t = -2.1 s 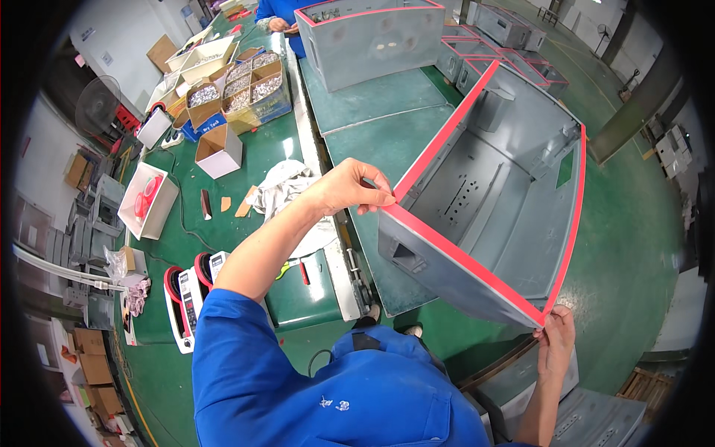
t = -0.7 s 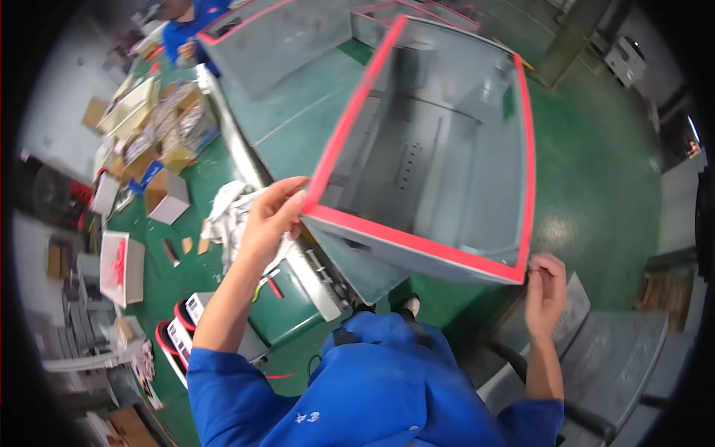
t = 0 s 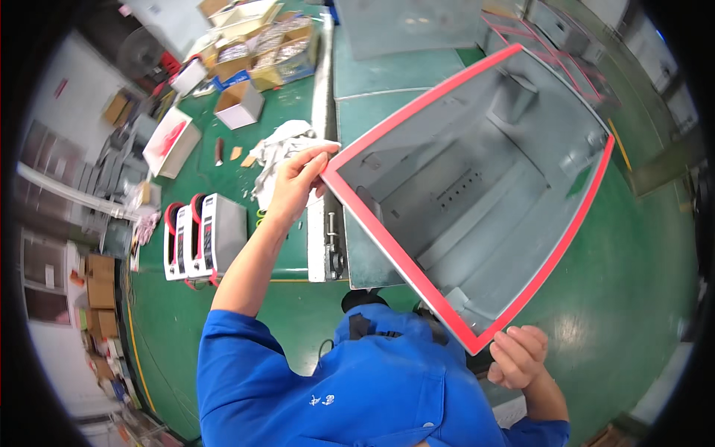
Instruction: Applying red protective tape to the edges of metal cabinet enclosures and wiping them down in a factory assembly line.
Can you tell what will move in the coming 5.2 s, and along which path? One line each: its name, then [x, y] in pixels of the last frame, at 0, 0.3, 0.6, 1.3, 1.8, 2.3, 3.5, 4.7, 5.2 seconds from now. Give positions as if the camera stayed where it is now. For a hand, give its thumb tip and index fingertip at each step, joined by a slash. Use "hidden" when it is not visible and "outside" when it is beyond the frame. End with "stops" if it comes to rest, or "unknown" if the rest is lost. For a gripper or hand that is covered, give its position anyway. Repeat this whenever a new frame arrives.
left hand: [323, 155]/[334, 148] [291, 200]/[290, 181] [322, 253]/[322, 232] [374, 260]/[381, 238] [375, 267]/[397, 243] [439, 333]/[457, 318] [328, 202]/[332, 166] [461, 349]/[475, 336] [438, 320]/[449, 305]
right hand: [498, 348]/[496, 343] [405, 226]/[394, 214] [372, 207]/[357, 217] [372, 205]/[354, 216] [375, 203]/[358, 214] [413, 188]/[390, 195] [427, 176]/[395, 192] [466, 310]/[452, 269] [459, 308]/[453, 254]

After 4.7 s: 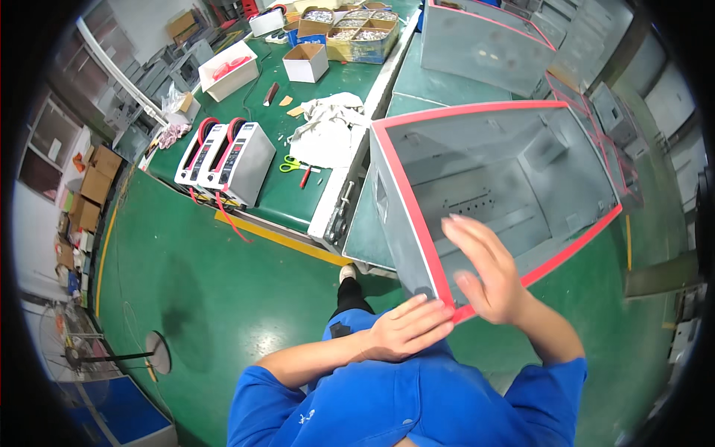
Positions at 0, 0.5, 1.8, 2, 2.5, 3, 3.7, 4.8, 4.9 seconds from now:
red tape strip: [231, 221] hidden [230, 222] [280, 255] [481, 368] [586, 273] [582, 162] [557, 160] [559, 162]
left hand: [430, 333]/[448, 320] [420, 294]/[436, 279] [232, 236]/[233, 237] [273, 274]/[276, 273] [445, 359]/[452, 351] [499, 284]/[499, 278] [524, 238]/[525, 232] [568, 243]/[563, 242] [569, 243]/[567, 246]
right hand: [456, 273]/[455, 231] [447, 279]/[456, 233] [404, 140]/[411, 135] [349, 183]/[352, 155] [486, 364]/[488, 361] [598, 270]/[598, 265] [590, 137]/[588, 133] [564, 107]/[561, 105] [563, 107]/[560, 105]

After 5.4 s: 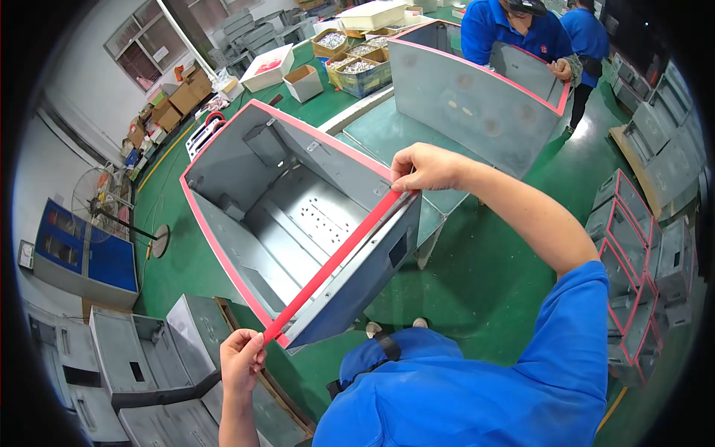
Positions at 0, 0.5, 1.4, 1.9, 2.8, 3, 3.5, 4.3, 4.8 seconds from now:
red tape strip: [334, 264] [351, 258] [358, 259] [360, 260] [361, 260] [361, 260] [361, 260] [355, 266] [350, 274]
left hand: [258, 334]/[257, 339] [271, 333]/[267, 339] [273, 342]/[269, 345] [275, 346]/[268, 348] [276, 348]/[268, 349] [275, 347]/[268, 349] [276, 348]/[269, 350] [277, 344]/[272, 348] [284, 332]/[282, 338]
right hand: [396, 188]/[399, 186] [411, 189]/[411, 187] [414, 188]/[414, 187] [415, 190]/[414, 188] [416, 190]/[416, 188] [416, 190]/[416, 188] [415, 188]/[411, 184] [416, 187]/[413, 186] [423, 177]/[423, 175]

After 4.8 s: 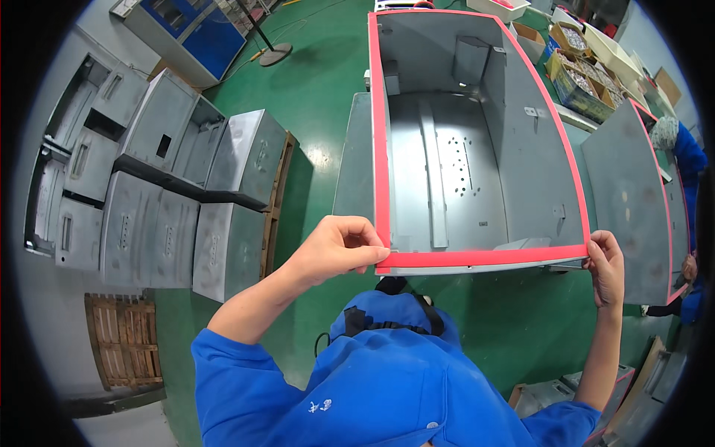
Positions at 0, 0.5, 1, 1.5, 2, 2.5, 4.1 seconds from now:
left hand: [386, 252]/[377, 255] [392, 260]/[381, 262] [389, 262]/[381, 264] [389, 263]/[381, 264] [374, 261]/[368, 241] [384, 274]/[400, 266] [355, 292]/[370, 267]
right hand: [592, 241]/[591, 238] [595, 241]/[595, 237] [595, 242]/[595, 239] [596, 242]/[596, 238] [597, 242]/[594, 238] [593, 244]/[590, 245] [585, 254]/[586, 251]

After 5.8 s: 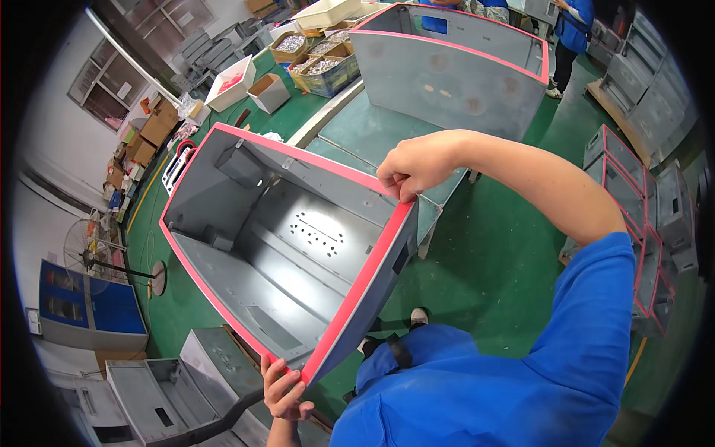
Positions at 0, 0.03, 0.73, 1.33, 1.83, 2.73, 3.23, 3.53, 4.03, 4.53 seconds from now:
red tape strip: [359, 288] [359, 288] [359, 288] [359, 288] [358, 290] [357, 292] [354, 295] [352, 303] [354, 310] [384, 283]
left hand: [315, 406]/[302, 383] [315, 406]/[302, 384] [313, 404]/[301, 385] [314, 404]/[302, 384] [314, 404]/[303, 384] [316, 403]/[304, 383] [319, 401]/[309, 382] [319, 395]/[318, 381] [317, 393]/[319, 386] [316, 302]/[337, 278]
right hand: [409, 199]/[403, 193] [409, 200]/[403, 193] [408, 200]/[405, 195] [410, 200]/[405, 193] [411, 199]/[407, 193] [410, 195]/[409, 185] [409, 188]/[407, 187] [426, 177]/[419, 182] [427, 172]/[429, 177] [426, 167]/[423, 176]

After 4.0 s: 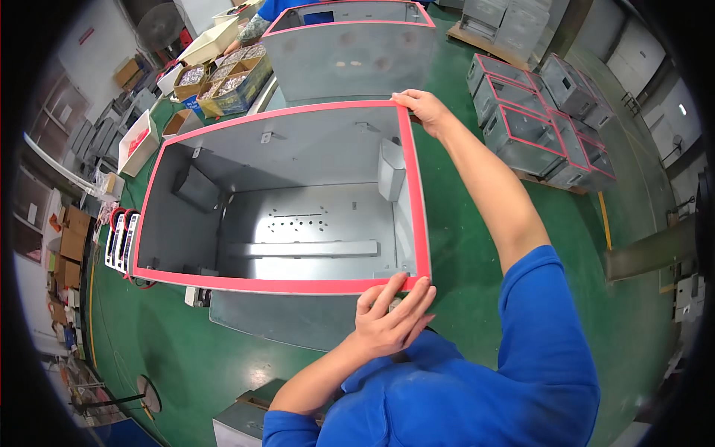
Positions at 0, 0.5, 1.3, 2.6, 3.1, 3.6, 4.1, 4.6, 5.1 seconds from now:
left hand: [426, 313]/[430, 289] [385, 196]/[380, 183] [407, 193]/[406, 183] [418, 198]/[409, 186] [419, 218]/[416, 203] [402, 292]/[406, 251] [419, 297]/[423, 271] [426, 298]/[424, 272] [431, 304]/[426, 278]
right hand: [392, 95]/[392, 101] [389, 92]/[386, 103] [388, 91]/[385, 103] [420, 183]/[401, 172] [420, 210]/[402, 195] [424, 256]/[408, 248] [428, 206]/[411, 194] [420, 122]/[399, 103] [431, 269]/[417, 254]

